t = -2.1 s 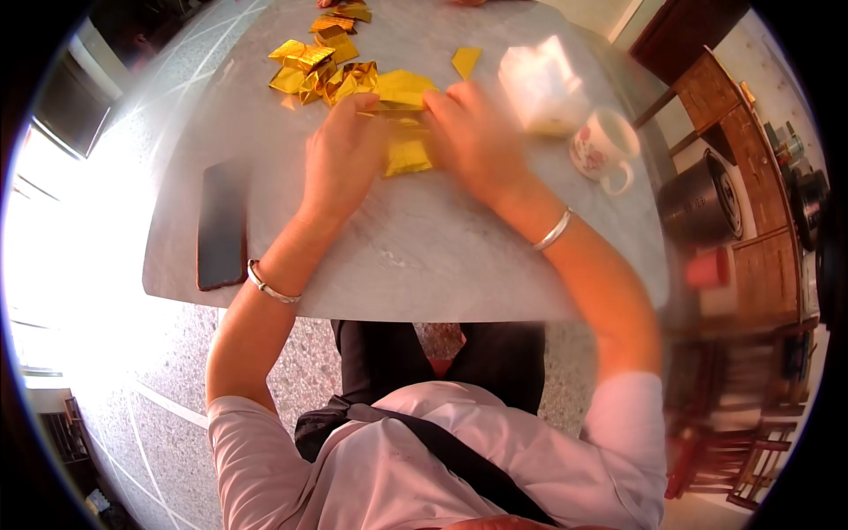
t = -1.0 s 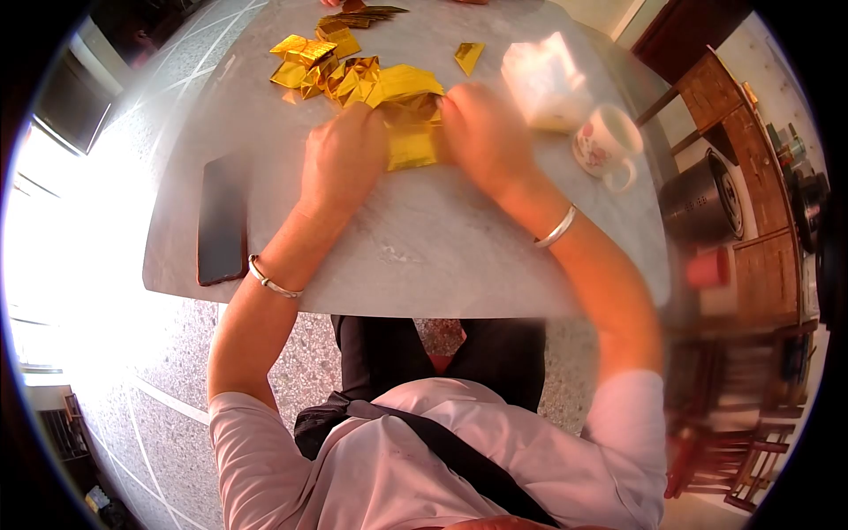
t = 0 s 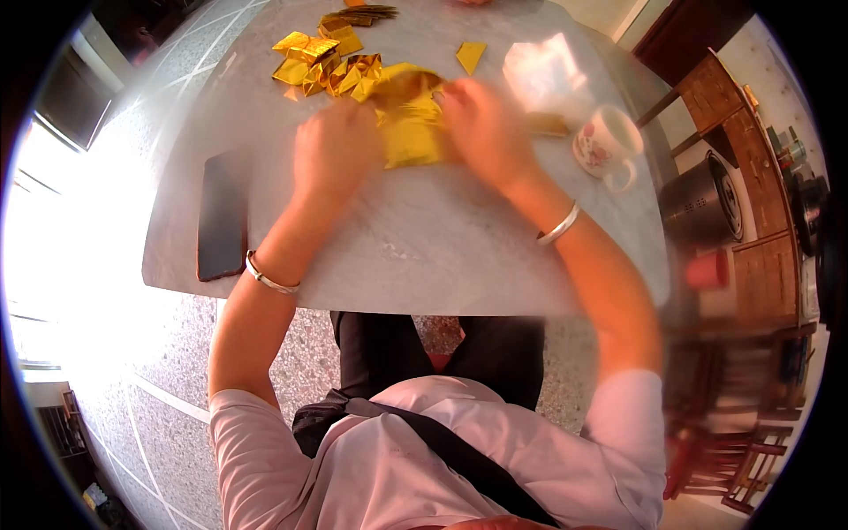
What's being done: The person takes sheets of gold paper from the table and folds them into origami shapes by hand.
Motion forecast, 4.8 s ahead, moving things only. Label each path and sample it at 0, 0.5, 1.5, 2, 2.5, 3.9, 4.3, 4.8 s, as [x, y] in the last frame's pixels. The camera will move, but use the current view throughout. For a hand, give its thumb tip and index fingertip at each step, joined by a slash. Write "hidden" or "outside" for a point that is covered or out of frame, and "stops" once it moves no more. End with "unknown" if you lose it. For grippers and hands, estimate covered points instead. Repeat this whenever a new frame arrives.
gold paper ingot: [401, 90] [357, 74] [349, 68] stops
folded gold paper sheet: hidden [407, 141] [421, 140] [416, 136] [427, 116] [400, 95] stops
flat gold paper trapezoid: [413, 150] [407, 171] [429, 165] [422, 154] [430, 169] stops
left hand: [365, 101]/[354, 114] [359, 86]/[359, 112] [399, 126]/[396, 113] [396, 128]/[391, 115] [401, 130]/[402, 102] [390, 109]/[392, 76] [388, 106]/[388, 81] [377, 102]/[387, 93]
right hand: [445, 101]/[455, 97] [424, 148]/[438, 120] [438, 145]/[442, 132] [434, 154]/[441, 142] [444, 105]/[436, 113] [434, 109]/[425, 103] [435, 105]/[423, 111] [426, 114]/[419, 109]

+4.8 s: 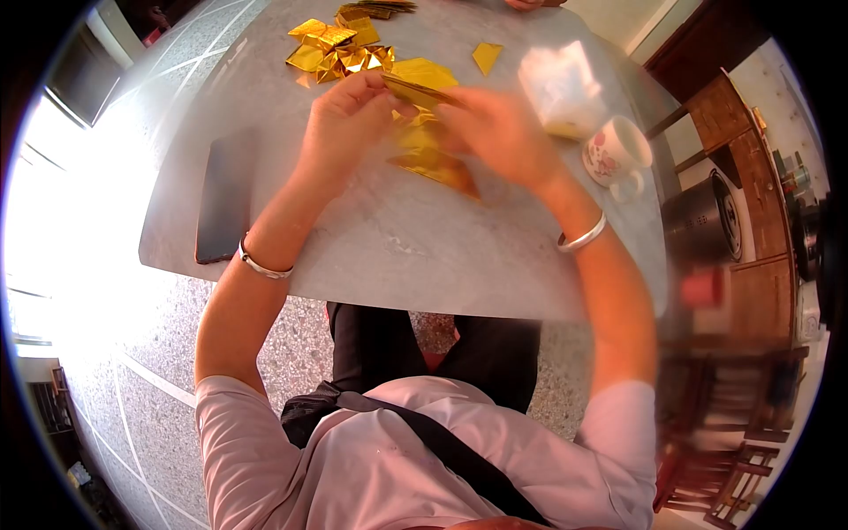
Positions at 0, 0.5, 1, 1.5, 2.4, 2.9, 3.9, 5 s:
folded gold paper sheet: [419, 90] [417, 89] [421, 89] [478, 39] [411, 89] [413, 79] [427, 73] [423, 93]
left hand: [393, 94]/[404, 86] [403, 93]/[414, 78] [399, 95]/[404, 78] [400, 112]/[399, 113] [362, 85]/[376, 90] [368, 84]/[386, 73] [389, 88]/[391, 69] [399, 101]/[401, 82]
right hand: [442, 110]/[435, 104] [446, 108]/[444, 95] [455, 100]/[447, 97] [502, 62]/[481, 66] [439, 110]/[427, 111] [471, 92]/[445, 84] [483, 73]/[463, 71] [448, 105]/[457, 81]

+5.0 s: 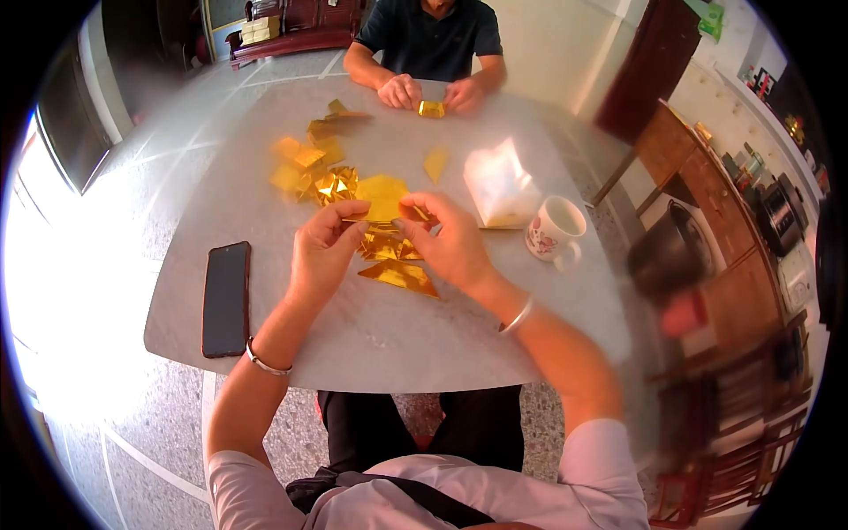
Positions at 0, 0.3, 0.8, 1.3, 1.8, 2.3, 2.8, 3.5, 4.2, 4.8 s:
left hand: [363, 225]/[364, 207] [364, 226]/[365, 209] [365, 226]/[367, 209] [366, 230]/[369, 213] [361, 228]/[366, 211] [363, 222]/[367, 201] [353, 222]/[362, 200] [356, 227]/[350, 231] stops
right hand: [401, 224]/[407, 202] [399, 224]/[409, 204] [397, 229]/[407, 213] [397, 229]/[408, 216] [395, 228]/[404, 215] [396, 224]/[405, 210] [397, 226]/[405, 207] [396, 226]/[408, 195] [415, 218]/[430, 226] [412, 221]/[428, 231]

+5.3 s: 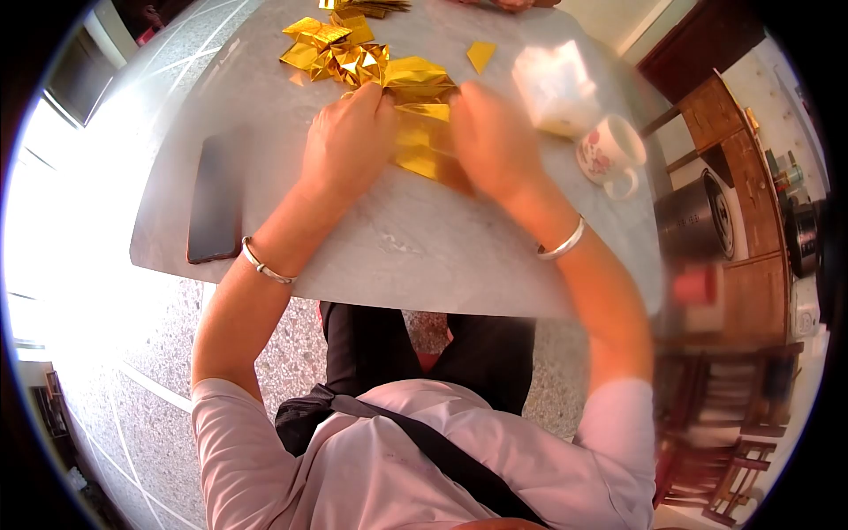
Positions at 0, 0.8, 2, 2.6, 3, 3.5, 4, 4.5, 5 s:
folded gold paper sheet: [421, 90] [410, 42] [425, 44] stops
folded gold paper sheet: hidden [416, 102] [417, 123] [427, 108] [432, 109] [433, 109] [439, 106] [442, 107] [438, 100]
left hand: [385, 99]/[369, 112] [366, 92]/[363, 100] [375, 99]/[374, 101] [389, 101]/[385, 99] [393, 104]/[400, 110] [392, 94]/[402, 100] [403, 102]/[412, 95] [414, 110]/[419, 98] [410, 110]/[417, 89]
right hand: [455, 103]/[467, 111] [434, 52]/[451, 70] [442, 157]/[458, 141] [460, 126]/[464, 124] [461, 118]/[468, 108] [465, 114]/[472, 109] [452, 119]/[463, 106] [446, 122]/[464, 111] [457, 120]/[463, 115]

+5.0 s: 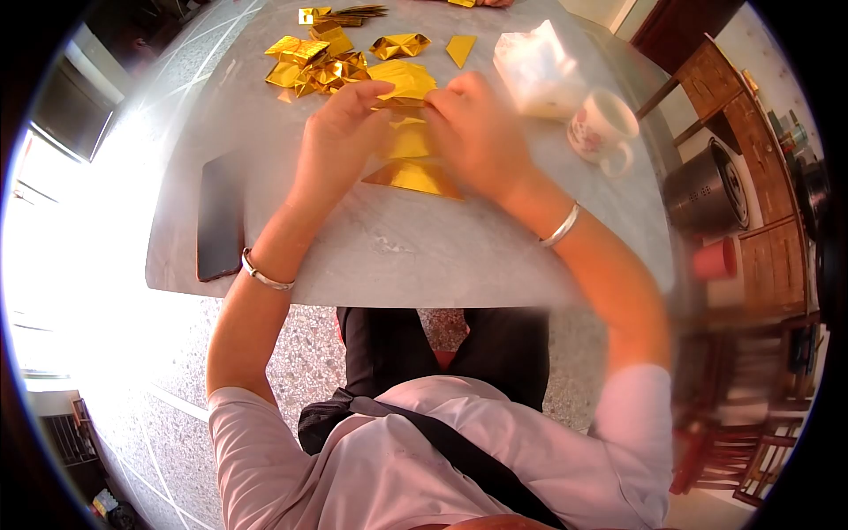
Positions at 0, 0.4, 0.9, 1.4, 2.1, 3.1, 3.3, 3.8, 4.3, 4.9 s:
folded gold paper sheet: [405, 99] [407, 90] [404, 101] [409, 99] [408, 12] [414, 15] stops
folded gold paper sheet: [409, 139] [409, 139] [409, 139] [409, 139] [409, 139] [416, 129] [428, 121] [421, 117] [419, 114] [407, 111]
left hand: [386, 112]/[390, 91] [374, 107]/[374, 107] [370, 109]/[367, 111] [370, 107]/[361, 119] [367, 102]/[356, 107] [378, 116]/[372, 109] [379, 111]/[375, 104] [389, 124]/[394, 105] [389, 121]/[392, 100] [386, 114]/[389, 99]
right hand: [433, 116]/[439, 110] [444, 98]/[456, 98] [437, 104]/[454, 112] [445, 101]/[460, 111] [450, 21]/[467, 46] [450, 120]/[449, 107] [460, 100]/[456, 94] [455, 102]/[445, 104] [453, 107]/[441, 105] [428, 114]/[436, 117]

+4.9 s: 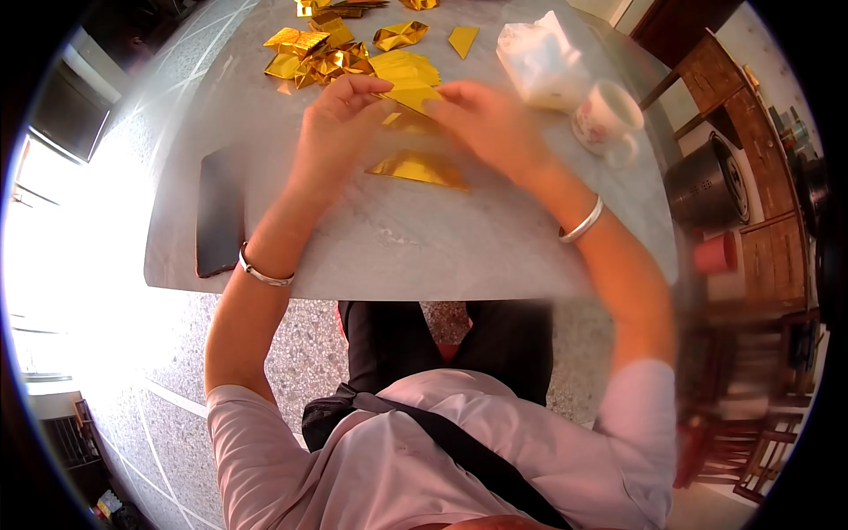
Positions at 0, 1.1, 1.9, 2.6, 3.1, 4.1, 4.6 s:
folded gold paper sheet: [413, 99] [418, 101] [418, 105] [420, 96] [422, 94] [459, 47] [416, 80]
left hand: [390, 103]/[392, 88] [399, 111]/[398, 97] [401, 117]/[396, 106] [398, 105]/[394, 91] [387, 92]/[392, 82] [379, 86]/[367, 74] [385, 101]/[375, 109]
right hand: [433, 104]/[440, 107] [428, 121]/[446, 104] [432, 113]/[450, 105] [459, 96]/[462, 96] [461, 94]/[459, 90] [492, 67]/[485, 57] [464, 86]/[469, 82]

